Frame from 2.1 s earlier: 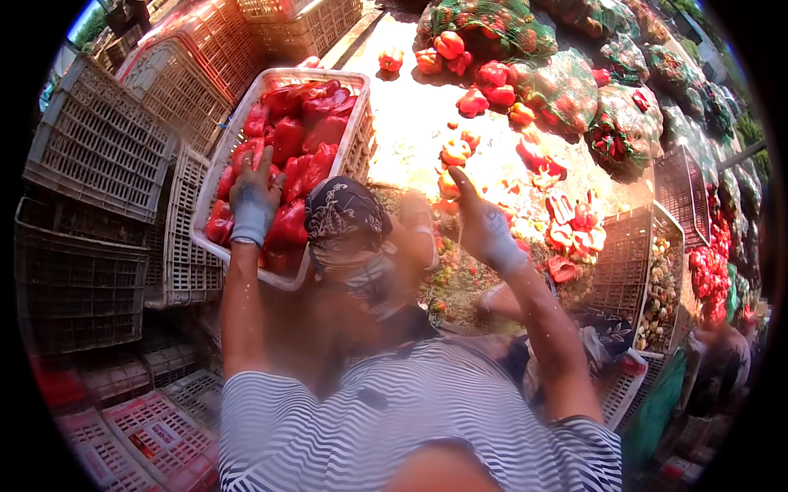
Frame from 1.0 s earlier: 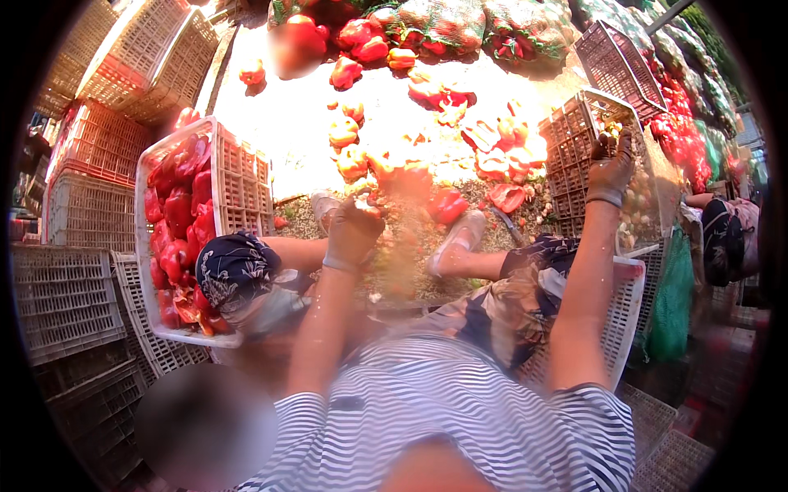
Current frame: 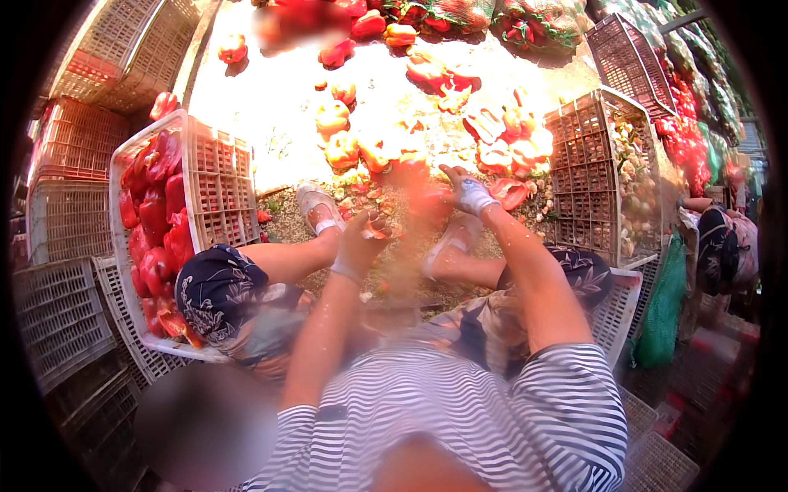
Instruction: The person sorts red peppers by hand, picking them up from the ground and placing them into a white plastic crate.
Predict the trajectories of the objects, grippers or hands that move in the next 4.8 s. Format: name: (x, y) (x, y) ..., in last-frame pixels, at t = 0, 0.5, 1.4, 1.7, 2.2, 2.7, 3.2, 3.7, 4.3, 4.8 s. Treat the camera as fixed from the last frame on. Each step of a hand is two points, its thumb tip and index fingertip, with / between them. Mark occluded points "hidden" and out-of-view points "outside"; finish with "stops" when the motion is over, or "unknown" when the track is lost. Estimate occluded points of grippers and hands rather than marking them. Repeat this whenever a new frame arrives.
red bell pepper: (430, 199) (421, 206) (381, 216) (375, 214) (384, 236) (111, 303) (147, 297) (132, 345) hidden hidden
pale pepper core: hidden hidden hidden hidden hidden (416, 206) (398, 199) (335, 182) (438, 187) hidden
left hand: (371, 215)/(376, 217) (376, 215)/(378, 211) (378, 223)/(358, 206) (375, 219)/(360, 202) (377, 228)/(377, 212) (149, 259)/(106, 257) (170, 290)/(163, 275) (242, 244)/(244, 216) (400, 214)/(398, 219) (389, 216)/(391, 220)
right hand: (441, 199)/(442, 168) (424, 208)/(430, 214) (390, 221)/(404, 210) (385, 214)/(402, 205) (403, 231)/(406, 221) (416, 197)/(414, 185) (396, 207)/(396, 195) (354, 186)/(327, 172) (427, 195)/(446, 170) (588, 193)/(599, 179)

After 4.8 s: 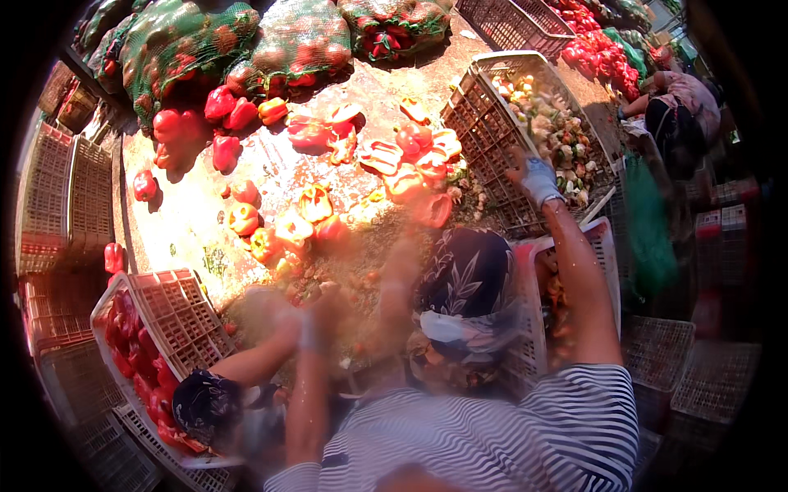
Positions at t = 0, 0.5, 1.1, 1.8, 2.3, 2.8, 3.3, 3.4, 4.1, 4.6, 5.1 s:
split red pepper half: (405, 184) (405, 184) (387, 209) (359, 247) (366, 261) (373, 281) (364, 281) (362, 277) (342, 260) (60, 343) (119, 336)
red pepper with green stem: (414, 139) (414, 139) (414, 139) (414, 139) (414, 139) (414, 139) (414, 139) (414, 139) (410, 138) (380, 139) (140, 279)
pepper core with stem: hidden hidden hidden hidden hidden (437, 183) (496, 131) (531, 100) hidden hidden hidden
left hand: (326, 289)/(330, 291) (341, 310)/(342, 316) (352, 238)/(354, 231) (353, 257)/(356, 244) (357, 264)/(362, 252) (361, 285)/(366, 281) (358, 274)/(363, 266) (359, 274)/(363, 265) (320, 267)/(321, 253) (63, 366)/(59, 357) (119, 347)/(98, 334)
right hand: (508, 170)/(514, 149) (435, 162)/(450, 158) (394, 206)/(399, 202) (357, 242)/(356, 234) (515, 147)/(507, 144) (435, 199)/(440, 184) (488, 127)/(494, 114) (529, 107)/(539, 88) (410, 147)/(412, 120) (381, 147)/(379, 112) (148, 286)/(135, 238)

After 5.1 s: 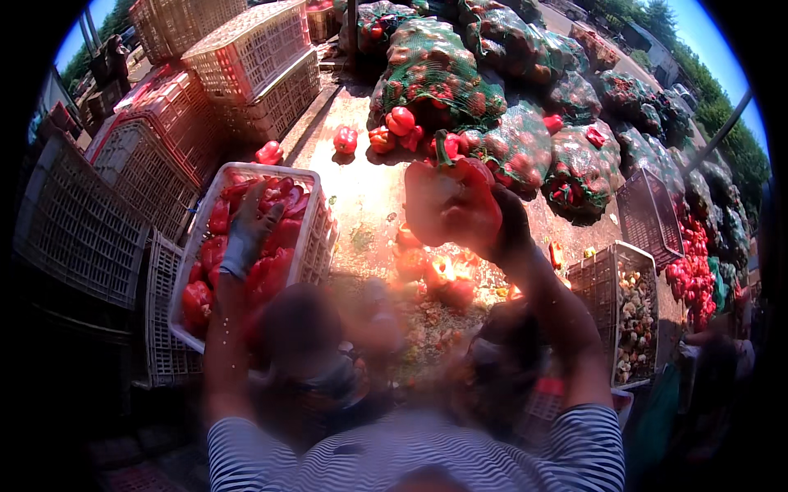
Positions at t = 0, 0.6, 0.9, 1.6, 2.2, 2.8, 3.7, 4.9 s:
red pepper with green stem: (453, 204) (394, 264) (419, 279) (426, 293) (252, 191) (245, 184) hidden hidden
glossy split red pepper: (490, 218) (490, 218) (490, 218) (490, 218) (490, 218) (490, 218) (490, 218) (483, 251)
pepper core with green stem: hidden hidden hidden hidden (453, 277) (444, 318) (632, 277) hidden
left hand: (278, 206)/(264, 178) (377, 262)/(376, 235) (408, 284)/(404, 256) (411, 295)/(415, 274) (238, 206)/(231, 173) (255, 193)/(246, 171) (425, 310)/(422, 293) (450, 307)/(439, 260)
right hand: (451, 212)/(448, 180) (412, 275)/(426, 224) (422, 294)/(431, 269) (429, 279)/(435, 275) (470, 283)/(460, 278) (437, 323)/(440, 321) (629, 284)/(644, 284) (495, 247)/(495, 249)

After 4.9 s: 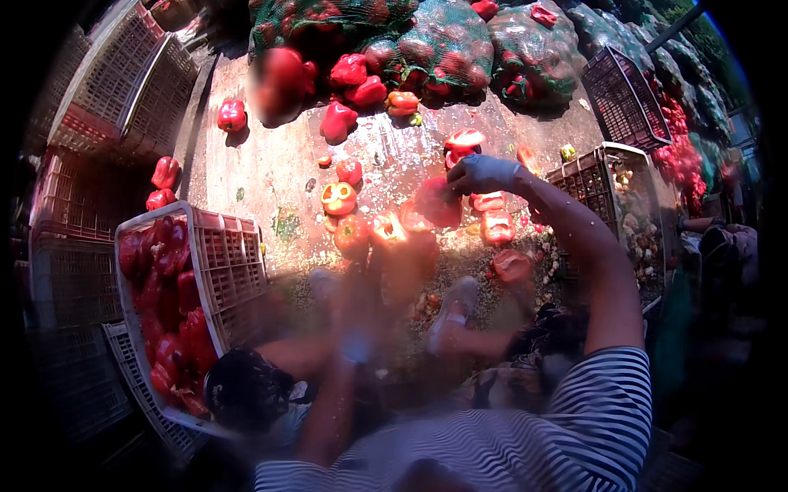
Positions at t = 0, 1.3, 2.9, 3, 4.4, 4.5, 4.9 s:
glossy split red pepper: (437, 202) (415, 304) (178, 289) (176, 281) hidden hidden hidden
pepper top with red flesh: hidden hidden (408, 297) (398, 295) (379, 329) (375, 323) (371, 325)
left hand: (410, 298)/(377, 245) (396, 316)/(404, 306) (194, 286)/(174, 264) (189, 285)/(170, 263) (391, 335)/(368, 310) (383, 329)/(360, 309) (379, 332)/(369, 320)
right hand: (451, 195)/(453, 194) (411, 298)/(420, 278) (400, 309)/(397, 290) (395, 308)/(389, 288) (387, 338)/(395, 319) (383, 333)/(389, 313) (375, 333)/(369, 326)

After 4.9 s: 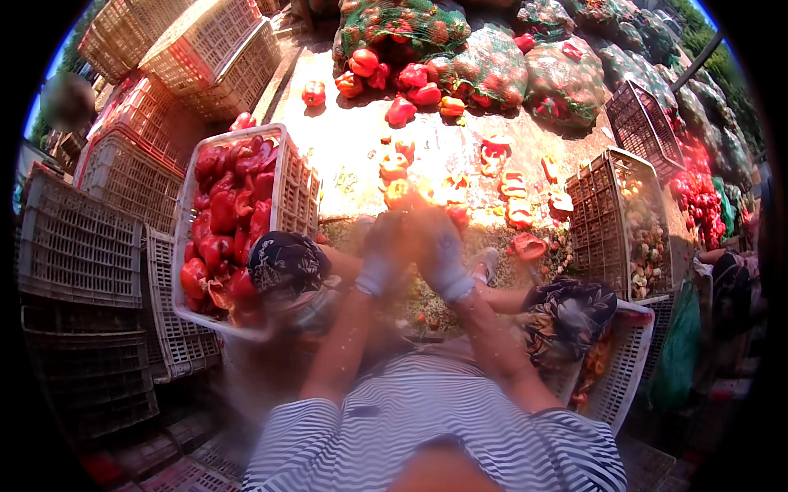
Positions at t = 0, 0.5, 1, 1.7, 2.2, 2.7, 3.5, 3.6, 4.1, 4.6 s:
orange-red bell pepper: (398, 193) (398, 193) (398, 193) (398, 193) (398, 193) (398, 193) (397, 185) (390, 187) (389, 181) (428, 183)
pepper top with red flesh: (411, 221) (424, 248) (430, 236) (452, 194) hidden hidden hidden hidden hidden hidden
left hand: (417, 232)/(411, 216) (435, 258)/(429, 242) (421, 243)/(430, 229) (405, 224)/(412, 220) (413, 229)/(424, 224) (441, 218)/(444, 220) (401, 199)/(388, 186) (399, 196)/(385, 187) (392, 190)/(376, 175) (421, 192)/(426, 186)
right hand: (413, 232)/(410, 220) (427, 261)/(423, 255) (447, 245)/(442, 216) (440, 194)/(445, 188) (261, 227)/(253, 203) (487, 227)/(486, 204) (539, 221)/(544, 200) (517, 222)/(521, 201) (482, 244)/(483, 224) (450, 202)/(460, 195)

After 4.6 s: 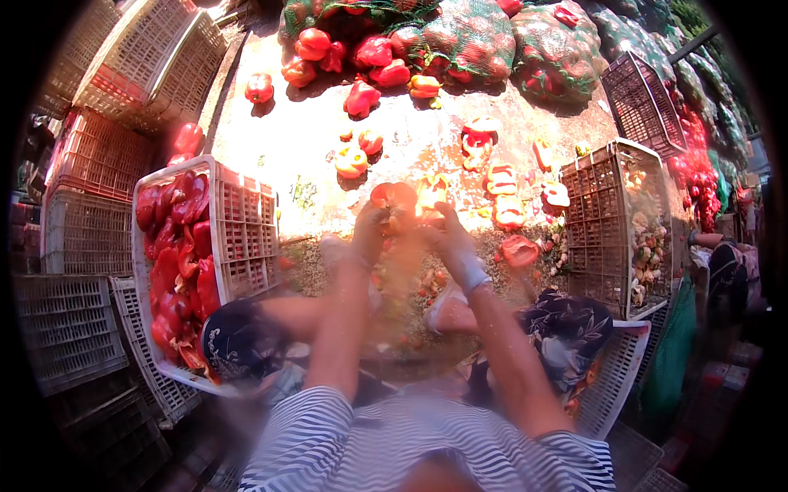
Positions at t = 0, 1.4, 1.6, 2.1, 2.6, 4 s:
orange-red bell pepper: (395, 204) (431, 275) (430, 259) (418, 286) (412, 257) (169, 267)
left hand: (388, 210)/(395, 198) (409, 316)/(416, 293) (407, 295)/(410, 274) (403, 294)/(411, 276) (390, 275)/(392, 263) (208, 295)/(189, 262)
right hand: (424, 228)/(437, 211) (460, 283)/(445, 265) (463, 251)/(448, 244) (422, 327)/(421, 306) (398, 285)/(414, 269) (632, 235)/(653, 216)

